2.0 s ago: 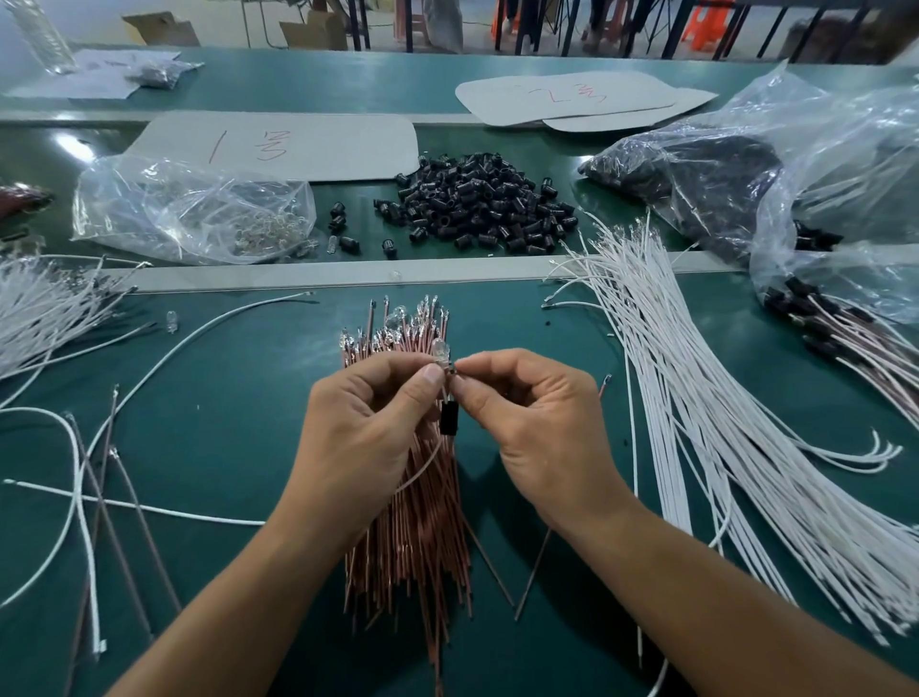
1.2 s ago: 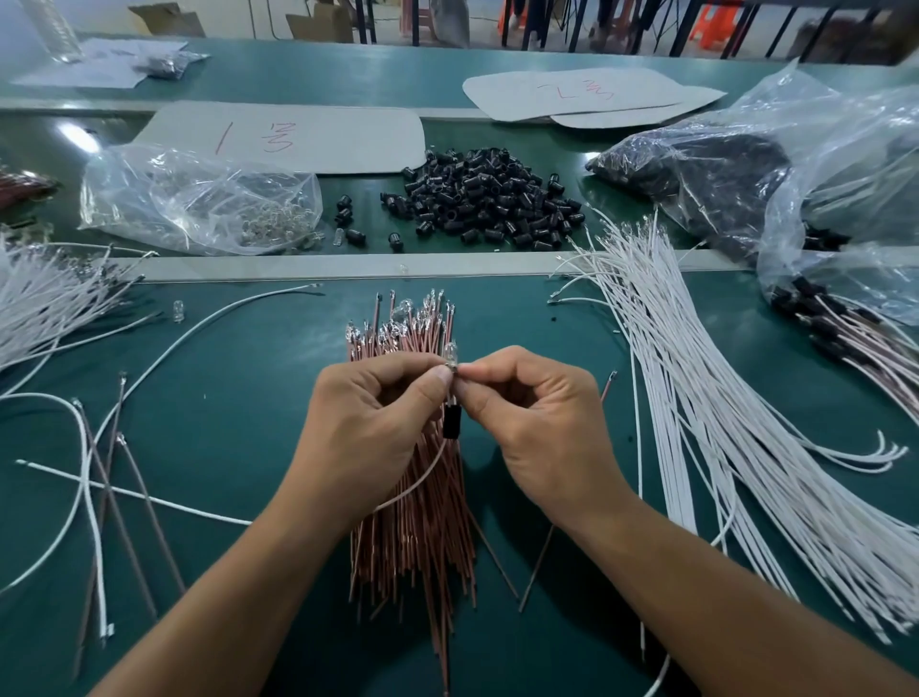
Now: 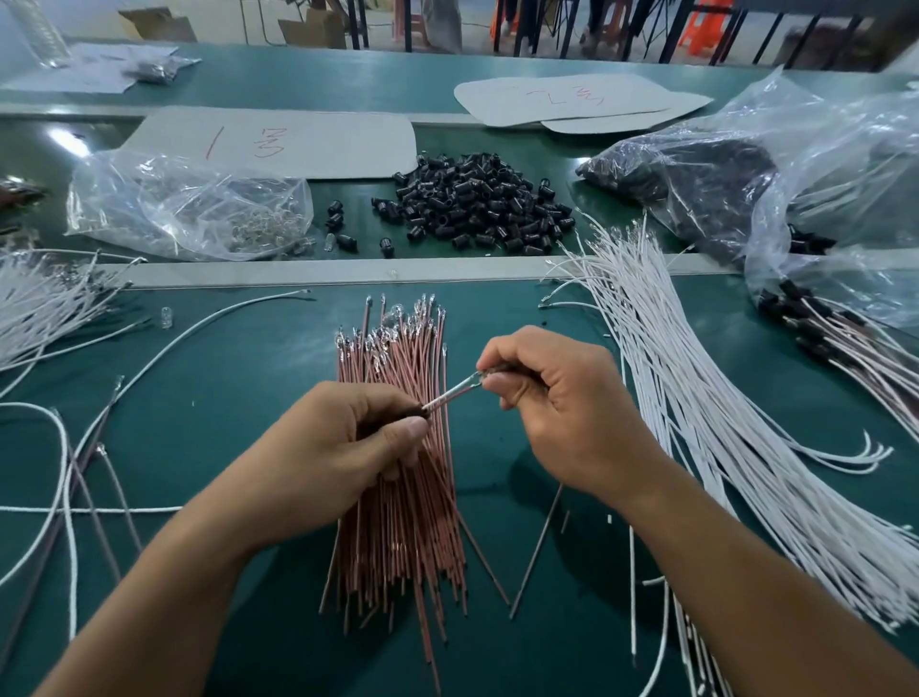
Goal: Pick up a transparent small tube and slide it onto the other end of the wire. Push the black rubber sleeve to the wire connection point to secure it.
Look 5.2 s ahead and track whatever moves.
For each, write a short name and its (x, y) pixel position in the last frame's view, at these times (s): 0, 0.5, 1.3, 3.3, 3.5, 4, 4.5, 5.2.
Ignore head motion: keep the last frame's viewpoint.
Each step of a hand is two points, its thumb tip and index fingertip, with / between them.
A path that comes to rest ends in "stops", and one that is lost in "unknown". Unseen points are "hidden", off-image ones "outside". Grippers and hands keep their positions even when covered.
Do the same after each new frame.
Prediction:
white and brown wire assembly with black sleeve and clear tip: (416, 414) (436, 407) (447, 382) (834, 281) hidden hidden hidden hidden
left hand: (424, 422)/(424, 448) (433, 412)/(433, 438) (443, 388)/(466, 399) (422, 390)/(394, 429) (427, 392)/(404, 428) (434, 397)/(409, 428) (423, 368)/(404, 298) (427, 379)/(426, 355)
right hand: (493, 373)/(484, 374) (456, 395)/(454, 396) (460, 385)/(457, 368) (814, 323)/(802, 307) (784, 296)/(775, 274) (501, 241)/(501, 238) (417, 319)/(414, 292) (628, 533)/(623, 532)

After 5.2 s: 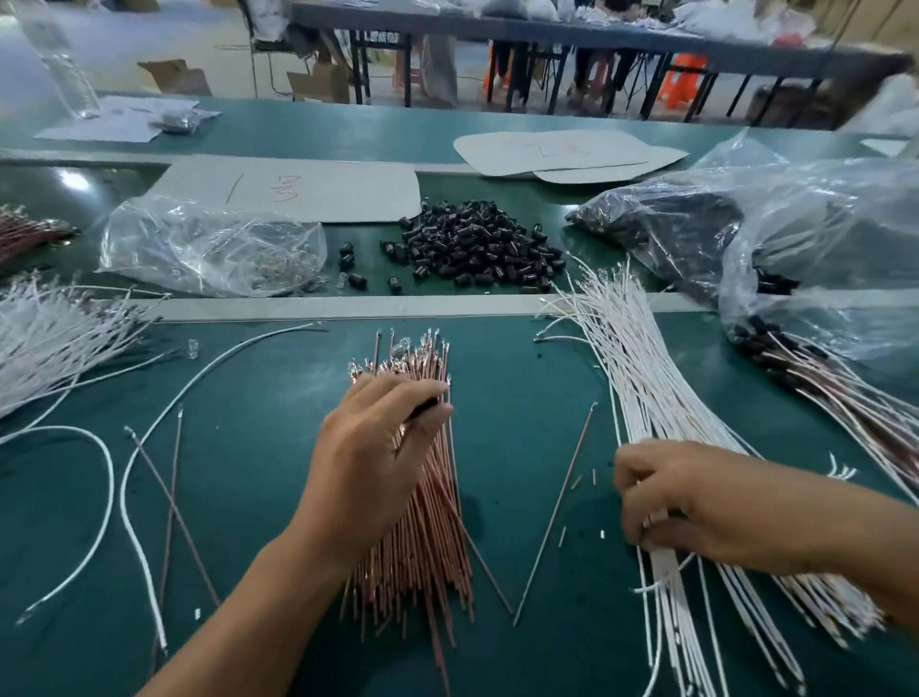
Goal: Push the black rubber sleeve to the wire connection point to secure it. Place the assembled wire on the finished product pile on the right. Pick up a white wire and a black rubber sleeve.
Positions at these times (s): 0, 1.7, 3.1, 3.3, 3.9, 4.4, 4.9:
black rubber sleeve: (424, 407) (428, 410) (424, 400) (434, 408) (461, 420) (436, 404) (400, 383)
white wire: hidden (685, 298) (486, 396) (482, 402) (557, 364) (537, 421) (568, 408)
left hand: (446, 404)/(444, 383) (443, 421)/(446, 402) (433, 410)/(436, 389) (442, 417)/(448, 395) (464, 423)/(467, 404) (440, 410)/(441, 405) (401, 393)/(412, 372)
right hand: (628, 547)/(623, 547) (525, 99)/(511, 128) (519, 387)/(520, 395) (509, 394)/(510, 402) (490, 407)/(485, 411) (492, 410)/(486, 388) (459, 561)/(453, 560)

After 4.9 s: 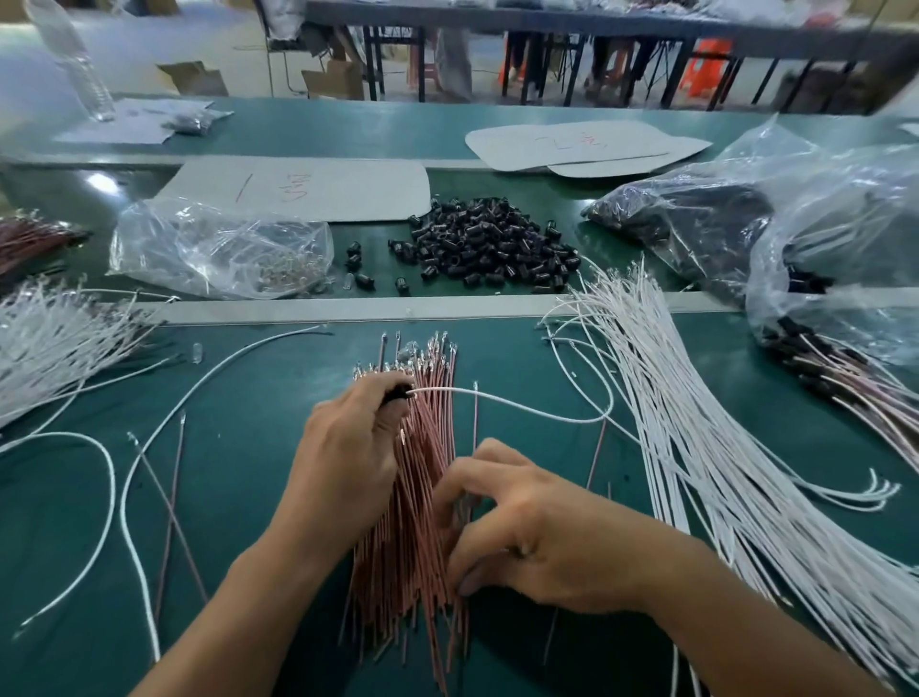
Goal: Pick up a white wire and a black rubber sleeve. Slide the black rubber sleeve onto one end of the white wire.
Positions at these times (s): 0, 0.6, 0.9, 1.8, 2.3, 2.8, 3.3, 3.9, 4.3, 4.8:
black rubber sleeve: (398, 392) (419, 417) (432, 420) (442, 427) (453, 436) (454, 435) (460, 431) (463, 435) (461, 439) (468, 441)
white wire: (574, 420) (573, 455) (483, 427) (477, 435) (475, 444) hidden hidden (504, 468) (485, 447) (462, 420)
brown wire with metal terminal: hidden hidden (476, 414) (645, 459) (641, 462) (638, 466) (638, 469) (639, 474) (638, 463) (639, 452)
left hand: (399, 403)/(410, 381) (427, 428)/(433, 408) (439, 433)/(447, 412) (444, 433)/(454, 417) (455, 440)/(466, 422) (460, 439)/(462, 410) (448, 439)/(458, 414) (456, 439)/(453, 428) (457, 452)/(454, 432) (446, 449)/(456, 445)
right hand: (457, 585)/(450, 583) (691, 279)/(689, 266) (503, 412)/(500, 419) (491, 418)/(502, 438) (482, 433)/(478, 442) (476, 427)/(477, 442) (477, 425)/(476, 430) (476, 431)/(473, 426) (475, 450)/(468, 422) (475, 446)/(465, 432)

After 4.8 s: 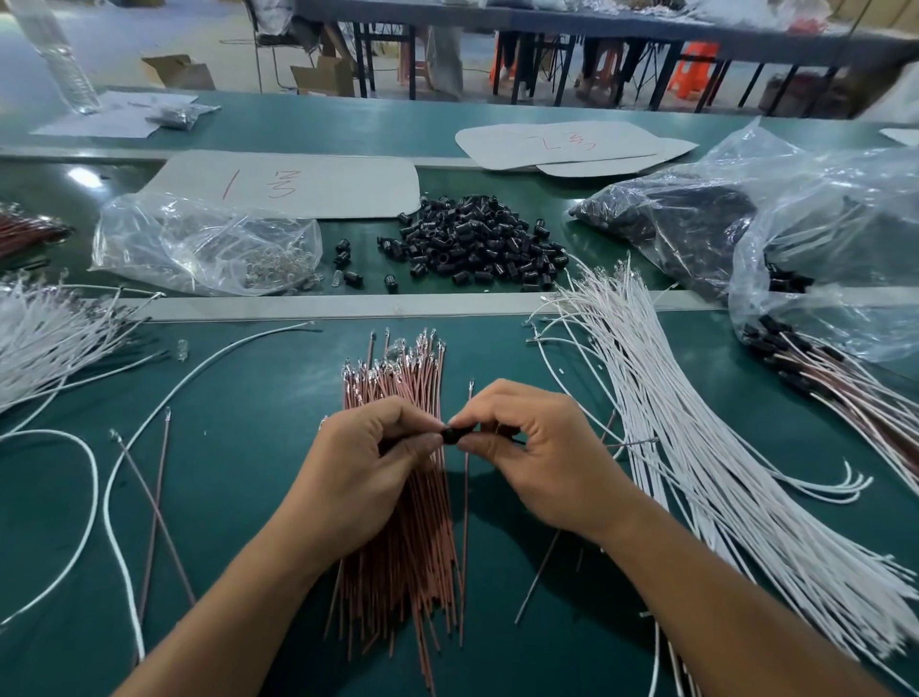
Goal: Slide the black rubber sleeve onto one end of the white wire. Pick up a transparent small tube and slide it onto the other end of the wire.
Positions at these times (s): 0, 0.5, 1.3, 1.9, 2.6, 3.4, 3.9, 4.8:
black rubber sleeve: (455, 434) (510, 384) (428, 418) (442, 430) (417, 433) hidden hidden hidden
white wire: (449, 414) (427, 389) (239, 467) (184, 480) (169, 478) (144, 440) (96, 432) (137, 434)
brown wire with metal terminal: (622, 443) (427, 381) (261, 465) (268, 482) (249, 505) (265, 512) (266, 509) (249, 517)
left hand: (433, 443)/(443, 438) (327, 389)/(338, 389) (425, 431)/(437, 415) (442, 440)/(449, 426) (436, 432)/(439, 433) (448, 432)/(444, 442) (433, 419)/(428, 436) (435, 422)/(439, 426)
right hand: (462, 439)/(452, 425) (518, 386)/(510, 376) (494, 414)/(494, 415) (462, 439)/(457, 416) (469, 411)/(465, 393) (426, 326)/(417, 325) (376, 357)/(383, 336) (475, 329)/(460, 325)

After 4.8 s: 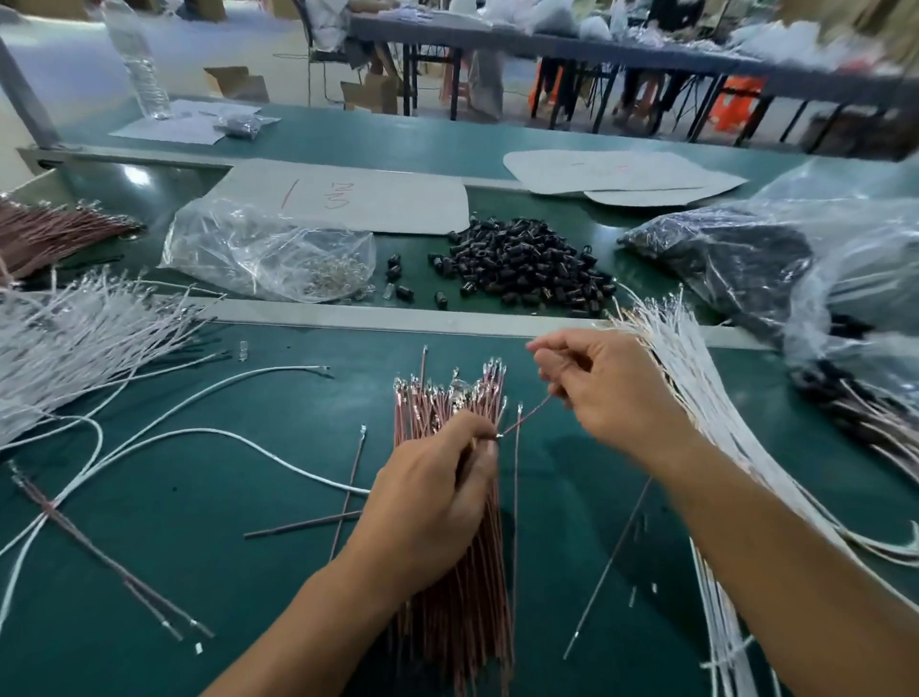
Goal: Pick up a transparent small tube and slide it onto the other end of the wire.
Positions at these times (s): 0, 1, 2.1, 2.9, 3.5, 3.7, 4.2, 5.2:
white wire: (223, 433) (277, 438) (272, 440) (277, 448) (290, 476) (293, 481) (297, 480) (289, 478)
brown wire with metal terminal: (316, 523) (332, 517) (332, 517) (341, 517) (512, 450) (517, 452) (516, 457) hidden
small transparent tube: hidden (518, 456) (520, 452) (521, 455) (518, 408) stops
left hand: (498, 446)/(503, 450) (508, 456)/(517, 456) (504, 446)/(520, 454) (512, 451)/(528, 456) (511, 424)/(527, 422) (512, 428)/(527, 422) (516, 430)/(529, 429) (515, 431)/(527, 437)
right hand: (536, 355)/(523, 350) (527, 457)/(518, 457) (529, 451)/(522, 446) (526, 451)/(522, 439) (525, 439)/(531, 422) (529, 436)/(536, 420) (517, 446)/(531, 441) (516, 448)/(527, 440)

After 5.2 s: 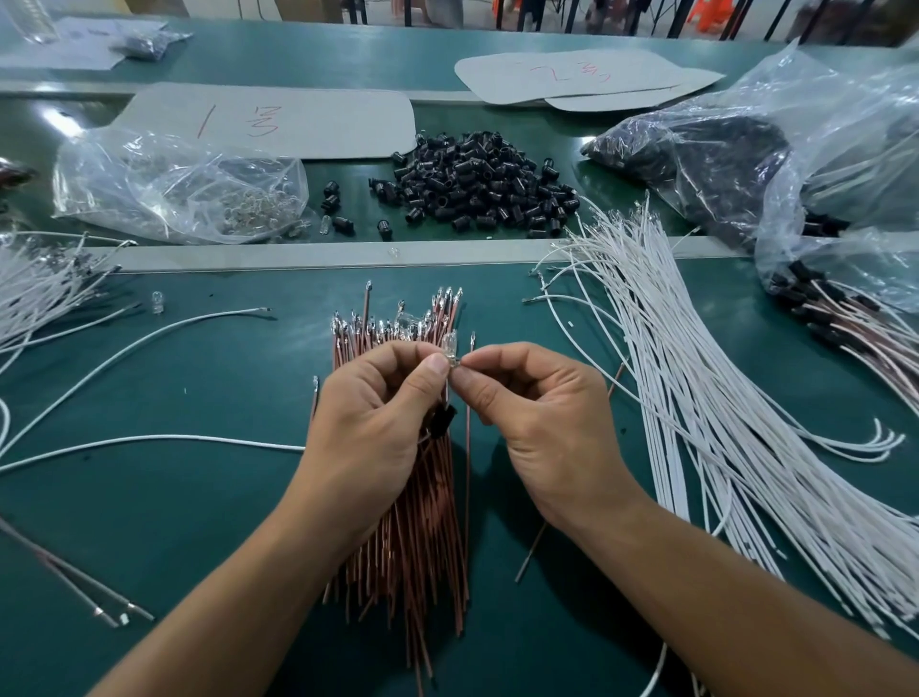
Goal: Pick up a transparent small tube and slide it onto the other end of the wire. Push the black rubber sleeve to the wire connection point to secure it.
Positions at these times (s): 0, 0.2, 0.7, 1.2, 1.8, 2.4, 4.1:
black rubber sleeve: (439, 418) (442, 420) hidden hidden (442, 395) (449, 388) (917, 260)
white wire: (172, 437) (174, 438) (166, 430) (157, 431) (169, 406) (163, 408) hidden
small transparent tube: (449, 343) (450, 343) (464, 382) (472, 381) (482, 381) (480, 386) hidden
left hand: (445, 361)/(461, 366) (446, 361)/(462, 365) (461, 380)/(472, 396) (457, 404)/(460, 381) (434, 414)/(431, 428) (435, 395)/(449, 408) (412, 372)/(398, 344)
right hand: (450, 379)/(459, 370) (451, 376)/(458, 360) (457, 398)/(449, 343) (468, 402)/(464, 398) (476, 383)/(478, 382) (467, 393)/(464, 377) (860, 295)/(868, 306)

